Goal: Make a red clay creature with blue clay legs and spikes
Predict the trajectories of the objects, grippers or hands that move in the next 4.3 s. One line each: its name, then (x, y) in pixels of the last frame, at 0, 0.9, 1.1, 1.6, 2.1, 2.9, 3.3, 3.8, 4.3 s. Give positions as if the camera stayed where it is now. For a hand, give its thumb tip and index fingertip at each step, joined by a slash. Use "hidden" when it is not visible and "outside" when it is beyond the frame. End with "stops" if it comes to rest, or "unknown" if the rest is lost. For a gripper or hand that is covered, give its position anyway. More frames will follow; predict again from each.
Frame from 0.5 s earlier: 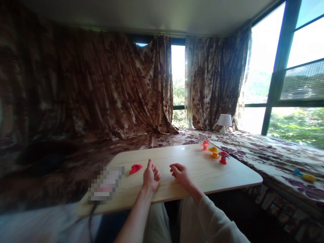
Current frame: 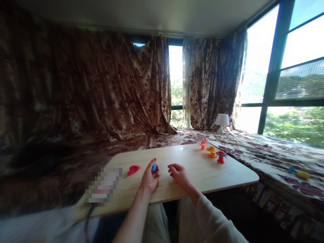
blue clay piece: (154, 167) (159, 166) (161, 170) (166, 169) (168, 166) (169, 167) stops
red clay lump: (134, 170) (134, 170) (134, 170) (134, 170) (152, 162) (164, 167) stops
left hand: (155, 162)/(156, 160) (157, 164)/(159, 160) (162, 164)/(161, 162) (161, 164)/(159, 163) (153, 163)/(153, 161) (166, 168)/(166, 164) (166, 169)/(166, 165) stops

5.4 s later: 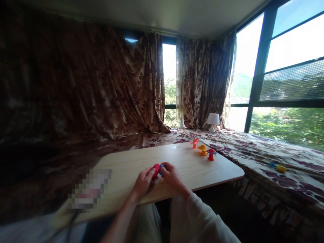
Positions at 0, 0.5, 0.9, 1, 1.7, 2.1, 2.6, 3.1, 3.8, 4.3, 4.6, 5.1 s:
blue clay piece: (161, 169) (162, 168) (161, 169) (161, 169) (162, 167) (161, 167) (163, 168) (158, 167) (154, 174) (154, 174) hidden hidden
red clay lump: (156, 170) (156, 170) (155, 168) (154, 167) (144, 164) (136, 163) (135, 169) stops
left hand: (156, 168)/(160, 168) (158, 170)/(160, 167) (154, 167)/(156, 166) (153, 167)/(155, 166) (144, 164)/(145, 164) (138, 164)/(137, 163) (158, 164)/(160, 165) (158, 164)/(157, 165) (153, 169)/(153, 171) (152, 172)/(158, 168) (160, 181)/(162, 178) (152, 180)/(153, 171)
right hand: (160, 168)/(158, 169) (159, 168)/(159, 169) (161, 168)/(159, 168) (161, 168)/(158, 168) (162, 166)/(161, 167) (162, 164)/(160, 164) (161, 165)/(161, 163) (160, 169)/(157, 163) (158, 170)/(157, 169) (166, 163)/(163, 162) (166, 164)/(164, 162) (169, 164)/(165, 161)

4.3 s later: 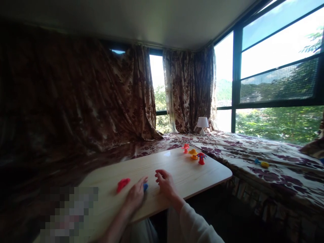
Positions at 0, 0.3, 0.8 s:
left hand: (143, 185)/(149, 179) (151, 194)/(154, 189) (143, 194)/(144, 184)

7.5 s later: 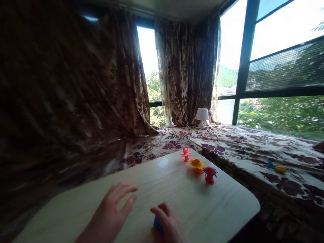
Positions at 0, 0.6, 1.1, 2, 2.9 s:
left hand: (134, 195)/(137, 191) outside outside outside outside

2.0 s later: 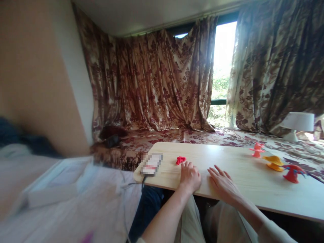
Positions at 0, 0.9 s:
right hand: (213, 176)/(209, 170) (219, 172)/(217, 167)

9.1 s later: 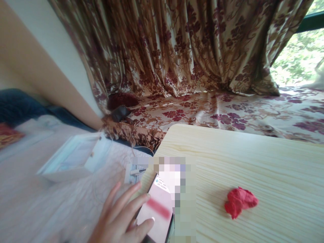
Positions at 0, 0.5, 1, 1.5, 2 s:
left hand: (140, 229)/(150, 224) outside outside outside outside

